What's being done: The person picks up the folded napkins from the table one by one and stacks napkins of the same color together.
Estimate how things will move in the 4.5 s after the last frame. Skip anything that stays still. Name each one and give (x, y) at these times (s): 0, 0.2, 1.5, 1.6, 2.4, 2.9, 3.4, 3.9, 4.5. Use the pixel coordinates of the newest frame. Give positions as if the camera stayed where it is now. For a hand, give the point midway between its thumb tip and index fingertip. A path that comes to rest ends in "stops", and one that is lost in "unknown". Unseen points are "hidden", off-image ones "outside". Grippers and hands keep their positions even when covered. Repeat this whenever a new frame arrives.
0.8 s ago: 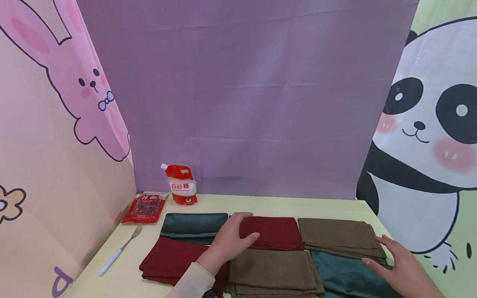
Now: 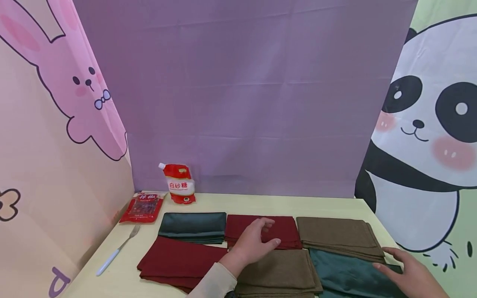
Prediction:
folded teal satin napkin: (353, 276) (353, 276) (353, 276) (353, 276) (358, 277) (361, 278) (363, 276) (365, 277) (367, 272)
left hand: (285, 228) (288, 230) (313, 246) (314, 247) (320, 253) (321, 252) (322, 247) (329, 253) (331, 252)
right hand: (381, 254) (381, 258) (393, 267) (393, 267) (389, 269) (392, 260) (397, 255) (397, 252) (403, 249)

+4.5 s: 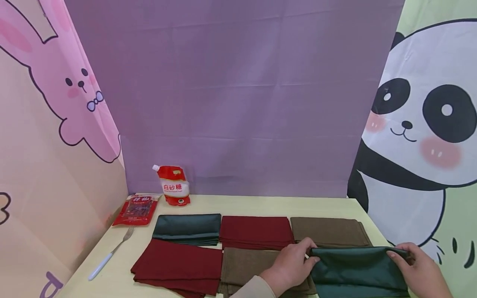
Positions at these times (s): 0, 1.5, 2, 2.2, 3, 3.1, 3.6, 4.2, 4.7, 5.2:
folded teal satin napkin: (359, 270) (360, 259) (351, 249) (343, 244) (303, 235) (298, 235) (281, 228) (277, 223) (274, 230) (268, 224)
left hand: (324, 251) (326, 240) (314, 229) (305, 223) (268, 212) (264, 212) (248, 205) (242, 202) (244, 207) (244, 207)
right hand: (393, 247) (404, 235) (397, 227) (388, 224) (352, 220) (347, 220) (331, 213) (320, 200) (310, 203) (302, 209)

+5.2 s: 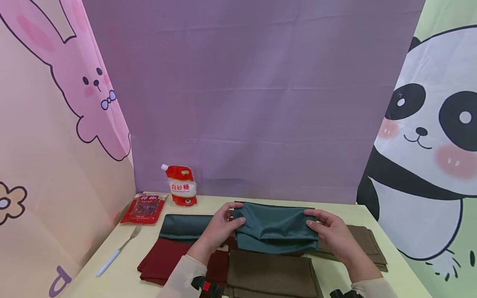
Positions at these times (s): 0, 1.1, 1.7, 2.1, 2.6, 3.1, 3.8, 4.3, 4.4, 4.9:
folded teal satin napkin: (275, 228) (243, 216) (228, 211) (220, 210) (212, 210) (205, 212) (200, 216) (197, 219) stops
left hand: (252, 209) (221, 200) (209, 199) (202, 199) (194, 200) (188, 199) (184, 204) (182, 207) (181, 208) (178, 210)
right hand: (311, 213) (282, 207) (269, 203) (261, 202) (253, 202) (244, 203) (238, 210) (234, 213) (233, 214) (230, 216)

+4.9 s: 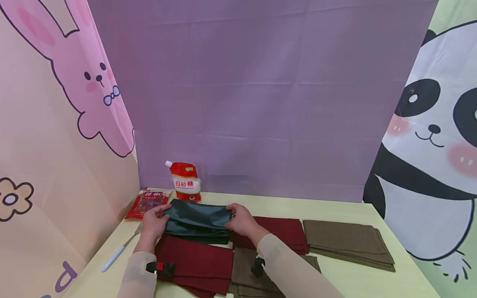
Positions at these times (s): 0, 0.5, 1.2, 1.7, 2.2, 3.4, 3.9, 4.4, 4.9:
left hand: (182, 207) (182, 211) (182, 213) (181, 213) (182, 211) (196, 198) (213, 210) (231, 224) (247, 237)
right hand: (234, 214) (233, 216) (236, 217) (236, 218) (237, 218) (250, 217) (271, 225) (296, 236) (318, 244)

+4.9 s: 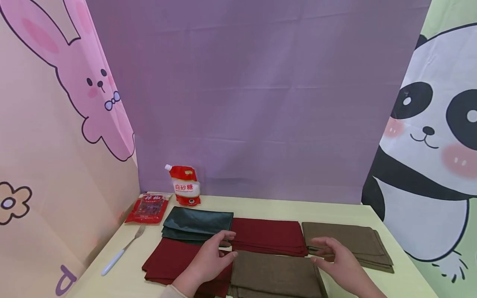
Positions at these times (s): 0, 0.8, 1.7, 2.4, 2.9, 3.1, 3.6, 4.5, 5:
left hand: (246, 239) (249, 250) (250, 254) (250, 261) (250, 262) (250, 263) (249, 266) (250, 258) (250, 254)
right hand: (317, 245) (320, 256) (319, 264) (317, 268) (317, 273) (318, 275) (319, 278) (320, 270) (319, 263)

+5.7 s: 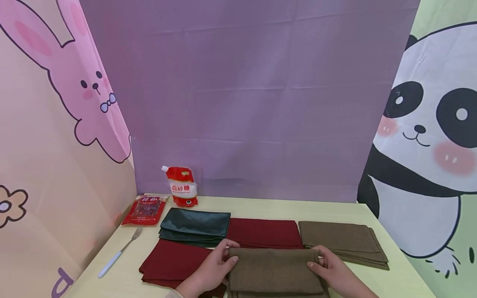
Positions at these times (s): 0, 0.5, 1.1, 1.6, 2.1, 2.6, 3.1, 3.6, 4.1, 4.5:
folded brown napkin: (274, 272) (277, 267) (276, 263) (281, 255) (285, 246) (295, 237) (303, 234) (312, 231) (316, 229) (320, 231)
left hand: (248, 247) (250, 246) (250, 248) (253, 241) (258, 232) (266, 226) (272, 223) (280, 221) (286, 224) (289, 225)
right hand: (313, 254) (310, 250) (311, 250) (315, 243) (321, 236) (331, 228) (338, 226) (347, 223) (351, 224) (355, 228)

